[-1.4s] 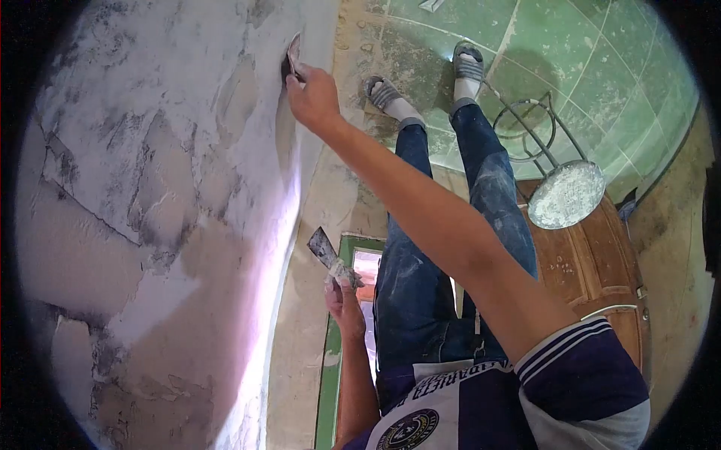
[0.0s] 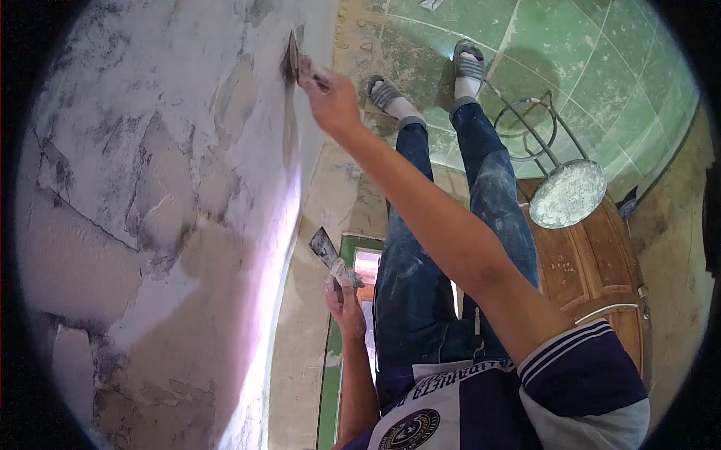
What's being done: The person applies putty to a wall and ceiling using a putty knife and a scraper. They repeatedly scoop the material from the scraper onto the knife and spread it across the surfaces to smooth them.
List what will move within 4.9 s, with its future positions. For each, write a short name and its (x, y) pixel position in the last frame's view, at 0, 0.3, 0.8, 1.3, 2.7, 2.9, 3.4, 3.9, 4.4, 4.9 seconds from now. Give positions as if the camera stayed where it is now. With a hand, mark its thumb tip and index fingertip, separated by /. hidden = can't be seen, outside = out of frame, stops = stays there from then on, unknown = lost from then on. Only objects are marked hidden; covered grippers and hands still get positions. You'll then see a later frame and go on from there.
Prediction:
red plastic scraper: (295, 56) (286, 63) (337, 63) (296, 60) (378, 65) (385, 76) (444, 92) (450, 81) (324, 46) (321, 89)
narrow metal putty knife: (332, 259) (332, 260) (331, 259) (329, 258) (345, 153) (353, 143) (358, 97) (302, 68) (338, 204) (343, 226)
left hand: (345, 278)/(346, 267) (344, 279)/(346, 268) (341, 277)/(337, 265) (342, 277)/(343, 267) (336, 177)/(346, 187) (341, 165)/(353, 176) (351, 103)/(365, 104) (290, 72)/(300, 66) (335, 213)/(349, 217) (342, 235)/(354, 241)
right hand: (305, 82)/(304, 74) (279, 97)/(284, 84) (338, 80)/(339, 79) (297, 90)/(298, 83) (406, 71)/(394, 60) (409, 85)/(399, 80) (464, 96)/(460, 93) (470, 85)/(466, 83) (329, 58)/(328, 55) (328, 103)/(325, 97)

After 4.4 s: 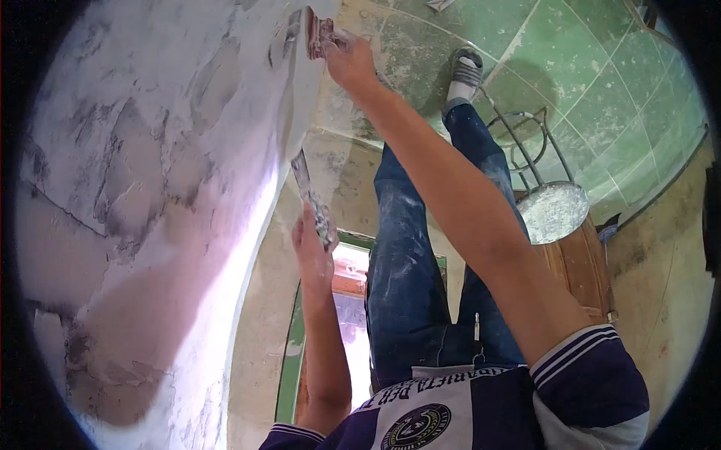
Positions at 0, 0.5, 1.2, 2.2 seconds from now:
red plastic scraper: (318, 34) (305, 78) (328, 98) (424, 130)
narrow metal putty knife: (310, 197) (313, 218) (306, 207) (324, 149)
left hand: (306, 205)/(319, 211) (311, 228)/(323, 235) (304, 226)/(314, 225) (332, 187)/(330, 174)
right hand: (320, 47)/(321, 43) (311, 94)/(308, 87) (348, 110)/(345, 94) (451, 135)/(443, 120)

